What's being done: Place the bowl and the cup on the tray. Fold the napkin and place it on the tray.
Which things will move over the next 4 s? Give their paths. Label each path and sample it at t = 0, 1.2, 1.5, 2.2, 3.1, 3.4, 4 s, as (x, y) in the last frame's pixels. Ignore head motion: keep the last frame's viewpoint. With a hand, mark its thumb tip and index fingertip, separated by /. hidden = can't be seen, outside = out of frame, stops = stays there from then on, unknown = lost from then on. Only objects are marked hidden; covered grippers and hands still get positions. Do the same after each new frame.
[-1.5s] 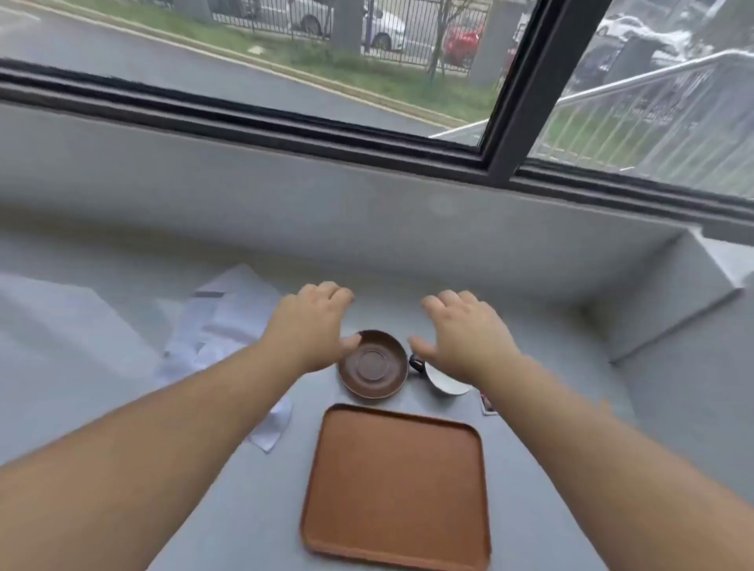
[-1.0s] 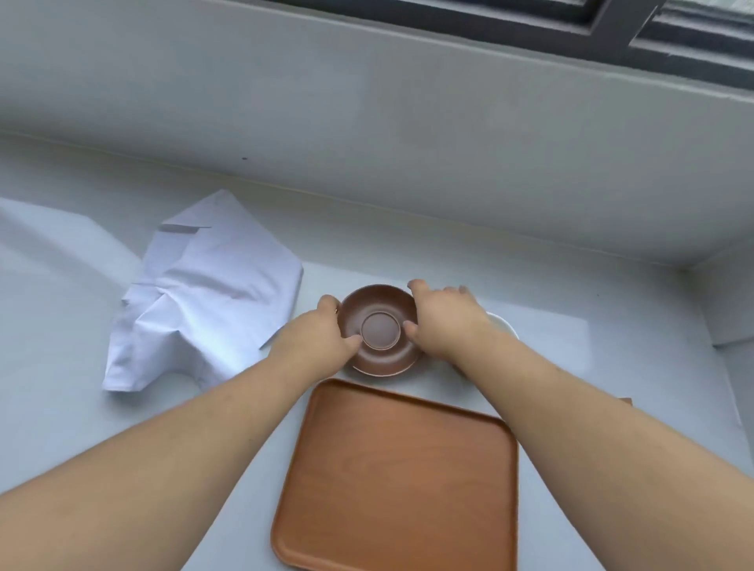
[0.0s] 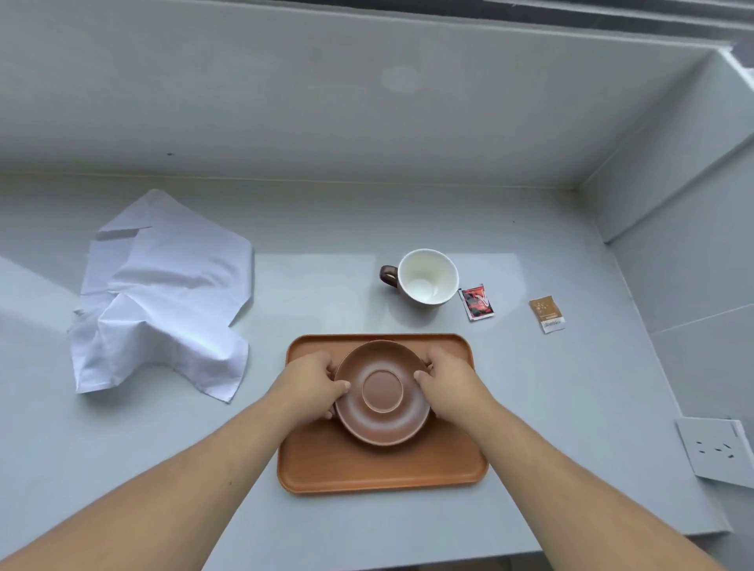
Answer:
brown saucer: (382, 392) (371, 411) stops
brown cup with white interior: (426, 278) (406, 312) (383, 390) hidden (374, 399) stops
white cloth napkin: (165, 294) (165, 294) (165, 294) (170, 292) (185, 279) (165, 253) (89, 97)
left hand: (343, 383)/(332, 382) (367, 323)/(362, 325) (340, 405)/(338, 403) (213, 389)/(215, 374) (70, 329)/(87, 326) outside outside
right hand: (419, 372)/(427, 375) (436, 316)/(430, 314) (415, 389)/(410, 379) (309, 386)/(318, 381) (188, 351)/(191, 348) (126, 183)/(130, 193) outside

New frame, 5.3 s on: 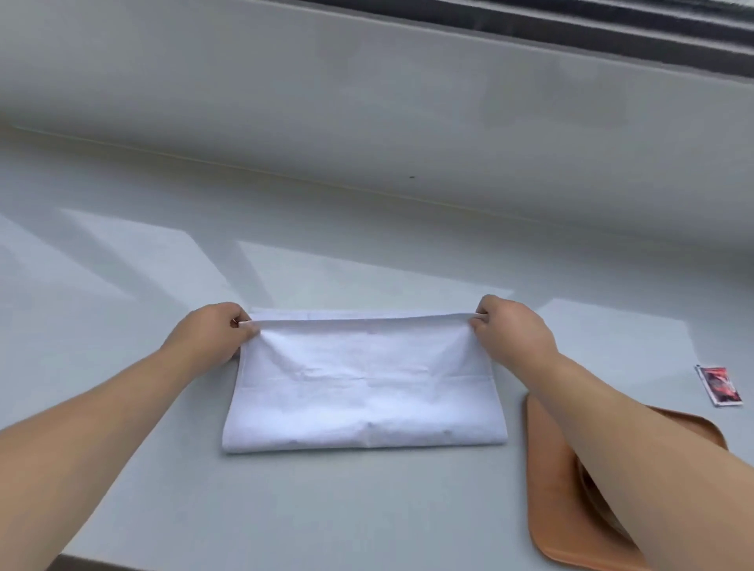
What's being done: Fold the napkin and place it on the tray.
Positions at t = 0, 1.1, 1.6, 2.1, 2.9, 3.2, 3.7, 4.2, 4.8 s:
white cloth napkin: (366, 379) (366, 387) (364, 343) (363, 330) (363, 310) (356, 308) (448, 330) (621, 408) (580, 484)
left hand: (253, 327)/(245, 336) (259, 468)/(252, 426) (252, 326)/(245, 340) (275, 365)/(264, 336) (273, 313)/(243, 304) (265, 287)/(257, 287) (481, 345)/(477, 318) (599, 430)/(583, 379) (566, 508)/(540, 535)
right hand: (484, 316)/(485, 322) (492, 446)/(480, 417) (485, 319)/(487, 326) (456, 349)/(461, 330) (460, 295)/(480, 294) (460, 309)/(468, 316) (483, 326)/(469, 325) (602, 360)/(574, 346) (561, 396)/(554, 385)

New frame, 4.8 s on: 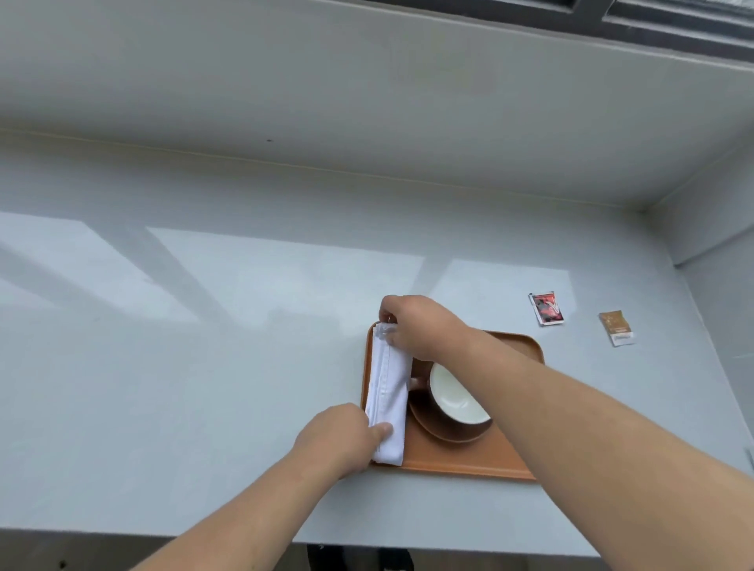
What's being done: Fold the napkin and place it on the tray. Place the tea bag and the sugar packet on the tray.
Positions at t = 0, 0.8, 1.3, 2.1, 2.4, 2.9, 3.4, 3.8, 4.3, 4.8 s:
white cloth napkin: (388, 393) (403, 422) (403, 422) (403, 422) (403, 422) (403, 422) (403, 422) (391, 387) (385, 397) (388, 394)
red and black tea bag packet: (547, 308) (547, 308) (555, 302) (504, 334) (504, 348) stops
brown and white sugar packet: (616, 327) (616, 327) (616, 323) (576, 342) (531, 353) stops
left hand: (387, 420)/(361, 446) (428, 337)/(414, 338) (575, 315)/(548, 281) (513, 327)/(503, 323) (507, 343)/(499, 334) (505, 344)/(492, 325) (435, 323)/(431, 339) (372, 441)/(382, 443) (385, 445)/(382, 450) (384, 447)/(382, 450)
right hand: (389, 324)/(388, 317) (461, 298)/(463, 291) (632, 330)/(613, 301) (588, 339)/(576, 324) (545, 359)/(547, 353) (537, 350)/(543, 342) (515, 303)/(503, 306) (382, 413)/(392, 413) (395, 338)/(395, 348) (383, 390)/(389, 396)

